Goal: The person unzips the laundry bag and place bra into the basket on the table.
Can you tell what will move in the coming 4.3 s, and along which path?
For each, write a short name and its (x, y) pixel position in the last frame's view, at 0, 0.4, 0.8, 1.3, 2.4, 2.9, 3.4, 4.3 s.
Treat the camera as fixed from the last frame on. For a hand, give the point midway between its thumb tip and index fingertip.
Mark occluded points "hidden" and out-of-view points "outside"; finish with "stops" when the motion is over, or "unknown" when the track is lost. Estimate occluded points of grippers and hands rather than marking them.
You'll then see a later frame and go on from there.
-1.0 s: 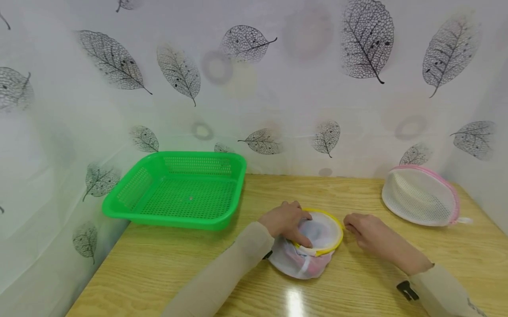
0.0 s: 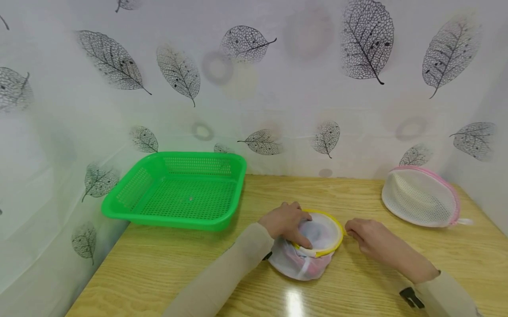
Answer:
white mesh laundry bag with yellow zipper: (310, 247) (309, 248) (310, 248) (309, 248) (309, 248) (310, 248) (321, 253) (321, 254)
right hand: (348, 235) (348, 237) (348, 239) (348, 240) (346, 244) (345, 244) (333, 215) (336, 221)

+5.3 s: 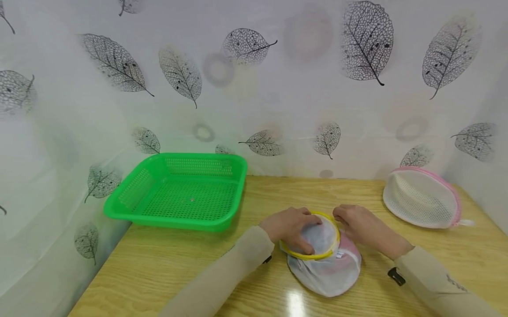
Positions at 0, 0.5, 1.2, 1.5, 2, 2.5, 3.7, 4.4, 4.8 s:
right hand: (337, 223) (338, 223) (340, 224) (343, 226) (344, 227) (344, 228) (346, 233) (347, 239) (345, 243)

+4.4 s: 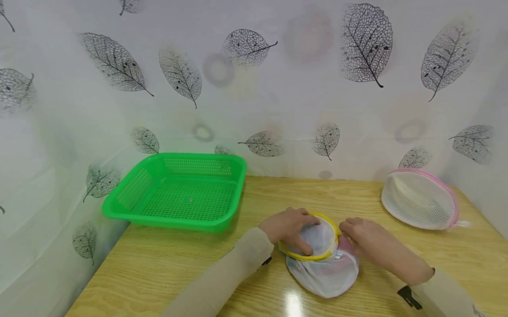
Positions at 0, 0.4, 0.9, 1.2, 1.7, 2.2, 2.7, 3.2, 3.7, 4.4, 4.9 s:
white mesh laundry bag with yellow zipper: (320, 255) (320, 256) (320, 256) (320, 255) (318, 247) (314, 245) (318, 240) (320, 240) (320, 240) stops
red and black bra: hidden hidden hidden hidden hidden hidden hidden hidden (316, 229) (303, 222) (301, 223)
left hand: (316, 238) (316, 238) (316, 238) (316, 238) (304, 212) (288, 209) (324, 202) (335, 206) (322, 202) (284, 200) (279, 211)
right hand: (346, 240) (343, 244) (342, 245) (341, 246) (333, 252) (332, 249) (323, 228) (330, 218) (340, 221) (378, 218) (385, 224)

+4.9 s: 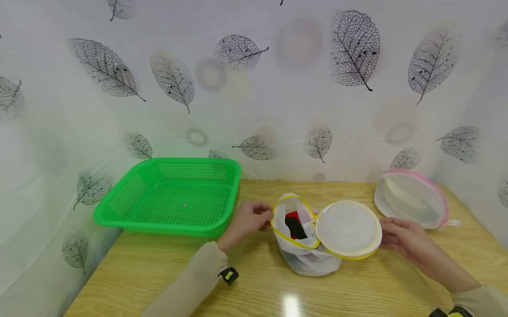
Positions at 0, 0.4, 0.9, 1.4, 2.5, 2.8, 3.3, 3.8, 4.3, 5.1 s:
white mesh laundry bag with yellow zipper: (317, 240) (318, 240) (310, 249) (309, 248) (309, 249) (309, 250) (314, 248) (317, 240) stops
red and black bra: (295, 225) (295, 227) (295, 227) (295, 226) (300, 232) (301, 234) (301, 228) (309, 214) (301, 221) (303, 214)
left hand: (274, 214) (272, 216) (272, 218) (274, 217) (274, 221) (280, 226) (270, 232) (272, 232) (284, 231) (275, 233)
right hand: (378, 225) (364, 225) (298, 228) (290, 230) (297, 230) (298, 229) (307, 220) (318, 206) (310, 216) (318, 202)

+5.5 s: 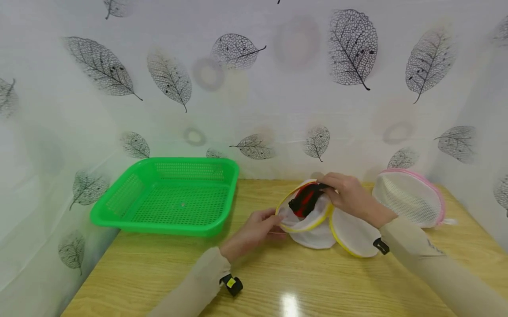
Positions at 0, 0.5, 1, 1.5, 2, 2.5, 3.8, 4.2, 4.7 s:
red and black bra: (306, 200) (306, 196) (306, 195) (304, 177) (290, 167) (266, 162) (209, 188) (204, 201) (203, 205)
left hand: (286, 217) (281, 220) (225, 227) (170, 233) (169, 230) (170, 229) (176, 227) stops
right hand: (320, 186) (319, 182) (321, 181) (322, 171) (309, 164) (287, 158) (223, 180) (215, 186) (214, 194)

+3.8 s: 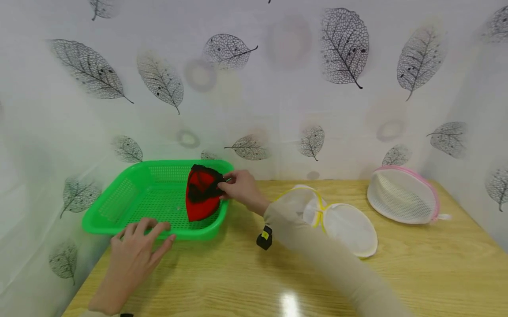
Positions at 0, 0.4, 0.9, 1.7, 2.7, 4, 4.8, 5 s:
white mesh laundry bag with yellow zipper: (320, 220) (320, 220) (320, 220) (320, 220) (307, 231) (285, 209) (268, 195) (266, 193)
red and black bra: (204, 191) (200, 204) stops
right hand: (219, 183) (210, 188) (209, 197) (211, 192) (289, 212) (290, 229) (272, 213) (270, 211)

